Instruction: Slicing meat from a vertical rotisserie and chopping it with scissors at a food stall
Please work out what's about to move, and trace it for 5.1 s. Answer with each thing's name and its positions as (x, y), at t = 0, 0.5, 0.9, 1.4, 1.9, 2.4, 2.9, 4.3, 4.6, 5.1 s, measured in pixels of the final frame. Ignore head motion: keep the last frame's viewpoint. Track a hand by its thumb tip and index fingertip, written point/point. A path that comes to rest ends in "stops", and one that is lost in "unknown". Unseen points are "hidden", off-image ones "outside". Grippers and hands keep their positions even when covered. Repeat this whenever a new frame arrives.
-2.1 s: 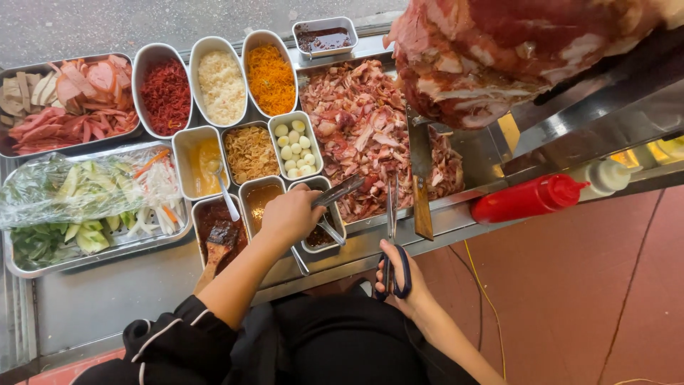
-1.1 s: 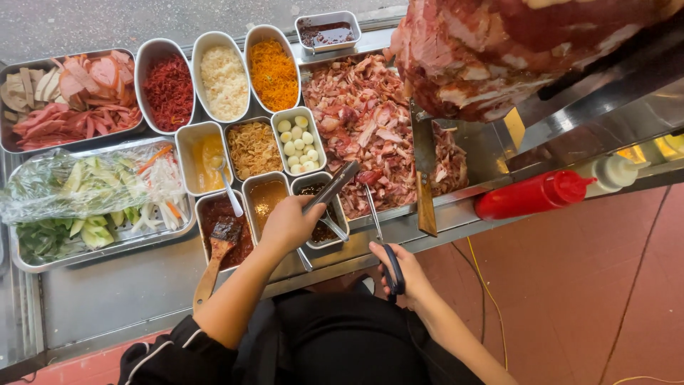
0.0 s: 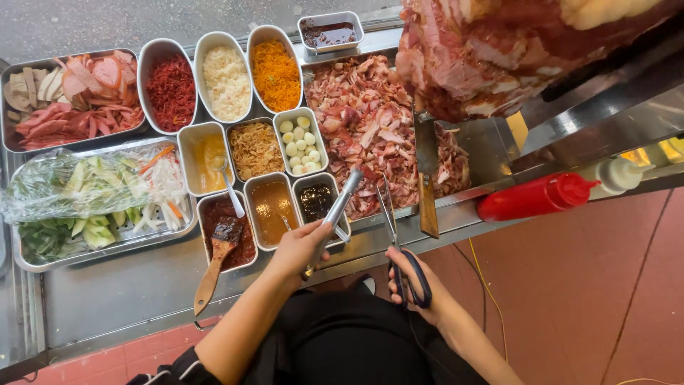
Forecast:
metal tongs: (336, 211) (355, 233) (348, 223) (345, 217) (338, 145) (330, 146) (331, 145) (338, 194) (343, 197) (338, 195)
scissors with dark blue handles: (397, 246) (384, 233) (386, 236) (392, 237) (402, 245) (395, 242) (395, 242) (393, 227) stops
dark red meat piece: (368, 174) (380, 188) (374, 182) hidden hidden hidden hidden hidden hidden hidden
long pale pink meat slice: (369, 133) (369, 133) (369, 133) (369, 133) (369, 133) (366, 138) (368, 129) (375, 176) (380, 181) (374, 183)
left hand: (331, 227)/(331, 221) (350, 251)/(347, 245) (341, 241)/(338, 234) (340, 240)/(329, 225) (333, 157)/(323, 159) (324, 160)/(317, 159) (320, 158)/(322, 152) (327, 203)/(325, 204) (329, 210)/(328, 205) (321, 207)/(323, 200)
right hand: (390, 248)/(386, 258) (384, 212)/(374, 233) (389, 218)/(375, 240) (389, 228)/(381, 246) (395, 243)/(389, 253) (387, 243)/(382, 253) (386, 244)/(382, 253) (380, 229)/(387, 235) (383, 227)/(388, 235) (380, 222)/(387, 231)

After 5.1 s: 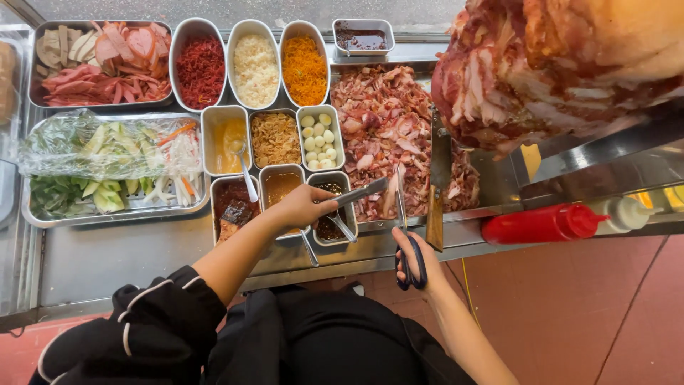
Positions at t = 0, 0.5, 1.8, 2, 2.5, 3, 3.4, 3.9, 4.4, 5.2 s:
metal tongs: (353, 196) (352, 189) (349, 193) (350, 192) (347, 190) (348, 185) (352, 178) (356, 193) (351, 200) (349, 201)
scissors with dark blue handles: (405, 231) (404, 238) (403, 240) (405, 241) (409, 241) (411, 238) (419, 243) (424, 241) (417, 242) (412, 236)
long pale pink meat slice: (392, 188) (390, 185) (388, 190) (388, 190) (386, 191) (387, 187) (390, 182) (403, 179) (403, 183) (397, 187)
left hand: (335, 205)/(337, 198) (332, 198)/(333, 193) (326, 199)/(327, 195) (327, 198)/(327, 193) (328, 193)/(329, 188) (327, 192)/(329, 187) (330, 184)/(333, 177) (335, 200)/(334, 195) (327, 211)/(331, 204) (324, 214)/(326, 206)
right hand: (392, 228)/(395, 238) (393, 238)/(395, 245) (393, 242)/(396, 250) (394, 243)/(396, 249) (398, 245)/(402, 249) (402, 244)/(406, 248) (407, 254)/(415, 250) (415, 246)/(412, 250) (413, 243)/(402, 249) (401, 231)/(397, 243)

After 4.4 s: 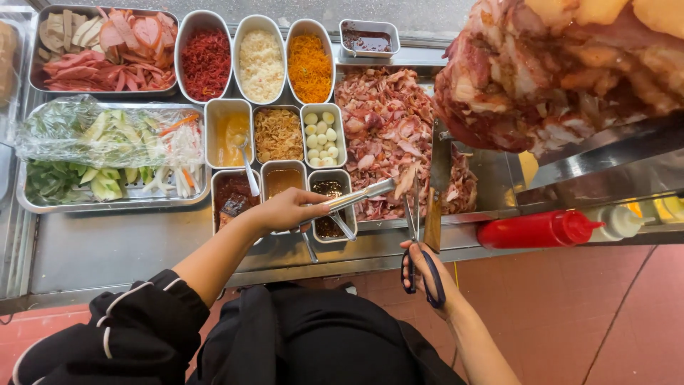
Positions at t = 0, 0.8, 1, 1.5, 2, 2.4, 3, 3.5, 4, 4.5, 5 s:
metal tongs: (353, 198) (351, 198) (351, 198) (354, 195) (356, 191) (362, 190) (356, 201) (355, 201) (364, 215) (360, 208) (336, 173)
scissors with dark blue handles: (416, 242) (411, 236) (408, 234) (405, 234) (407, 234) (405, 237) (418, 237) (412, 248) (400, 232) (404, 233) (409, 251)
left hand: (328, 207)/(332, 201) (326, 209)/(327, 202) (323, 207)/(328, 203) (327, 203)/(329, 198) (331, 199)/(333, 195) (339, 196)/(341, 193) (338, 215)/(340, 204) (338, 212)/(339, 203) (350, 228)/(348, 221) (344, 226)/(341, 212) (327, 184)/(329, 183)
right hand: (412, 242)/(401, 248) (401, 231)/(395, 242) (396, 232)/(394, 241) (395, 232)/(390, 242) (396, 233)/(394, 241) (392, 236)/(391, 246) (406, 232)/(406, 242) (402, 247)/(399, 255) (406, 219)/(384, 234) (407, 222)/(391, 239) (416, 242)/(395, 253)

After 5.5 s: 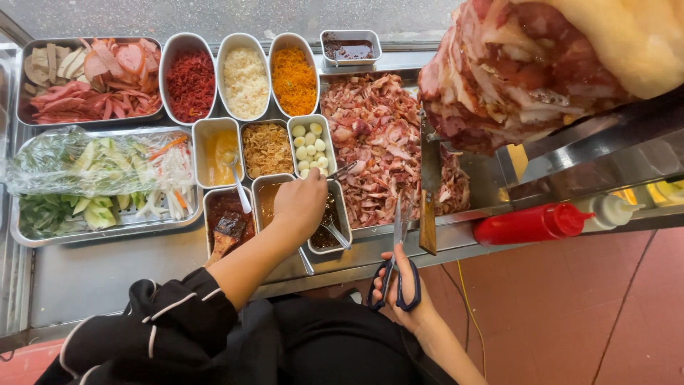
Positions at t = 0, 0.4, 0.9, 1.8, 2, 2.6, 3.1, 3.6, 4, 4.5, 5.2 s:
metal tongs: (336, 174) (344, 170) (334, 174) (349, 199) (348, 204) (356, 169) (367, 158) (350, 205) (349, 217) (351, 217) (371, 174)
scissors with dark blue handles: (398, 251) (387, 249) (394, 250) (391, 236) (392, 236) (405, 253) (407, 263) (386, 234) (391, 233) (393, 238) (404, 255)
left hand: (309, 198)/(315, 194) (337, 178)/(321, 176) (323, 182)/(313, 187) (333, 211)/(332, 208) (333, 214)/(332, 212) (349, 184)/(338, 185) (360, 168)/(363, 175) (340, 221)/(345, 218) (339, 234)/(339, 227) (340, 236)/(337, 229) (363, 189)/(362, 173)
right hand: (400, 243)/(383, 257) (387, 242)/(374, 256) (396, 245)/(381, 257) (391, 229)/(376, 242) (389, 228)/(378, 243) (406, 247)/(391, 260) (407, 255)/(393, 268) (390, 229)/(371, 242) (389, 221)/(378, 240) (391, 229)/(380, 245) (400, 249)/(390, 259)

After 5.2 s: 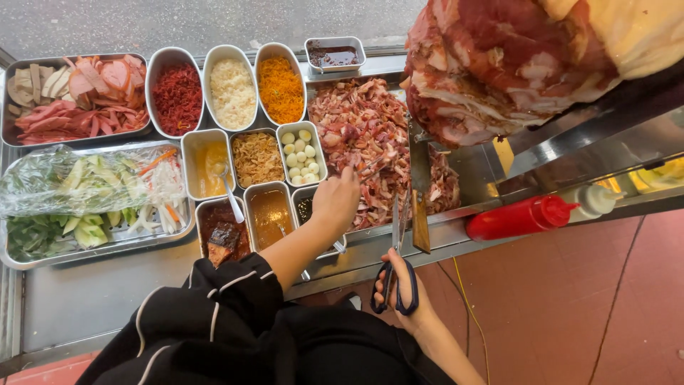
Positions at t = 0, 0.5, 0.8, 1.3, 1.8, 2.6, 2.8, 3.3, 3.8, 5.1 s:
metal tongs: (360, 176) (344, 208) (341, 217) (345, 217) (319, 194) (342, 172) (341, 205) (335, 220) (330, 211) (326, 147)
scissors with dark blue handles: (397, 255) (391, 240) (388, 237) (392, 242) (398, 242) (388, 246) (383, 235) (390, 238) (395, 244) (383, 258)
left hand: (353, 192)/(351, 177) (326, 219)/(329, 216) (320, 228)/(323, 224) (323, 227)/(324, 221) (321, 211)/(313, 194) (326, 189)/(326, 191) (323, 216)/(329, 218) (318, 226)/(318, 224) (320, 230)/(324, 204) (322, 167)/(311, 164)
right hand: (392, 249)/(383, 260) (386, 236)/(376, 248) (385, 231)/(375, 247) (383, 240)/(379, 254) (390, 235)/(383, 250) (382, 244)/(375, 254) (381, 232)/(370, 244) (379, 234)/(380, 252) (383, 241)/(380, 251) (373, 261)/(377, 275)

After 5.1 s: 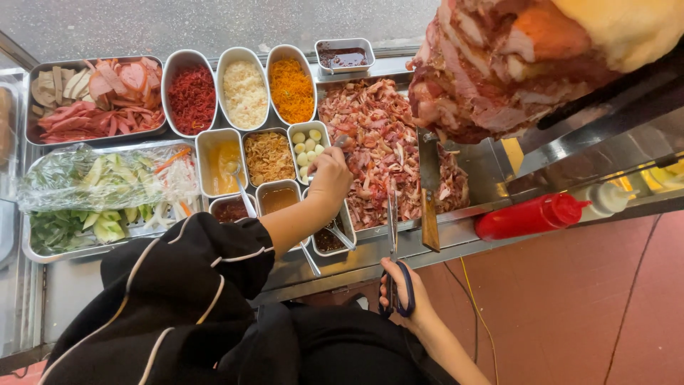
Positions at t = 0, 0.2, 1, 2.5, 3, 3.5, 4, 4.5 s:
metal tongs: (337, 147) (342, 153) (361, 213) (357, 223) (354, 221) stops
scissors with dark blue handles: (393, 257) (395, 258) (398, 230) (393, 236) (398, 245) (409, 250) (404, 253) (390, 244)
left hand: (333, 166)/(322, 164) (332, 167)/(327, 159) (355, 227)/(348, 220) (350, 235)/(345, 231) (346, 234)/(341, 230) (341, 244)/(342, 247) (338, 236)/(337, 231) (338, 238)/(339, 235)
right hand: (383, 259)/(387, 273) (383, 260)/(388, 276) (405, 214)/(389, 234) (394, 226)/(380, 246) (387, 235)/(386, 255) (400, 244)/(397, 257) (392, 250)/(389, 263) (379, 241)/(383, 259)

